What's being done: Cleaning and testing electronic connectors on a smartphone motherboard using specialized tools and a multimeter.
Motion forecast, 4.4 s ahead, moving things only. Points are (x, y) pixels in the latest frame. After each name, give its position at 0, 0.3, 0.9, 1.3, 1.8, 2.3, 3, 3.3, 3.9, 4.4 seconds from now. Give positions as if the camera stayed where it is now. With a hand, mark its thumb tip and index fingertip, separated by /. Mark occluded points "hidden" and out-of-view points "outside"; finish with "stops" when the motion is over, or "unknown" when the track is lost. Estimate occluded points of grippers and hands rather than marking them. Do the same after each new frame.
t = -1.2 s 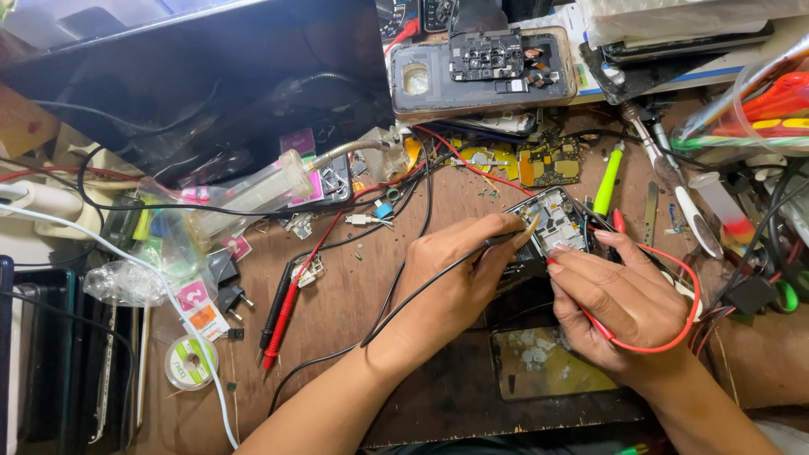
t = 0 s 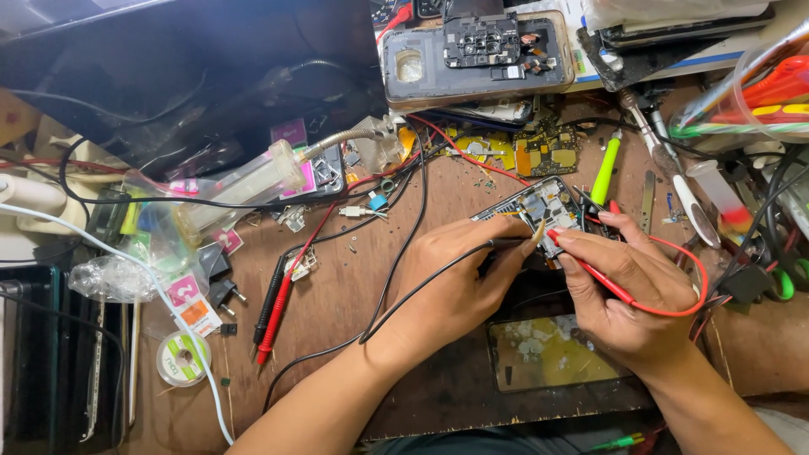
black multimeter probe: (509, 241) (509, 241) (514, 263) (510, 272) (510, 272) (511, 273) (514, 261) (472, 218) (407, 172) (428, 167)
red multimeter probe: (589, 267) (586, 265) (608, 246) (575, 256) (567, 260) (562, 261) (625, 234) (671, 209) (666, 177) (628, 159)
left hand: (531, 245)/(525, 241) (532, 245)/(526, 240) (526, 255)/(538, 245) (524, 263)/(535, 250) (523, 262)/(538, 249) (518, 259)/(541, 249) (534, 260)/(539, 243) (501, 217)/(505, 207) (414, 172)/(421, 145) (412, 166)/(442, 184)
right hand: (566, 256)/(564, 238) (566, 255)/(560, 239) (595, 247)/(590, 221) (560, 255)/(553, 236) (559, 257)/(549, 242) (549, 261)/(545, 234) (618, 228)/(612, 216) (687, 194)/(691, 191) (668, 193)/(671, 159) (687, 237)/(704, 180)

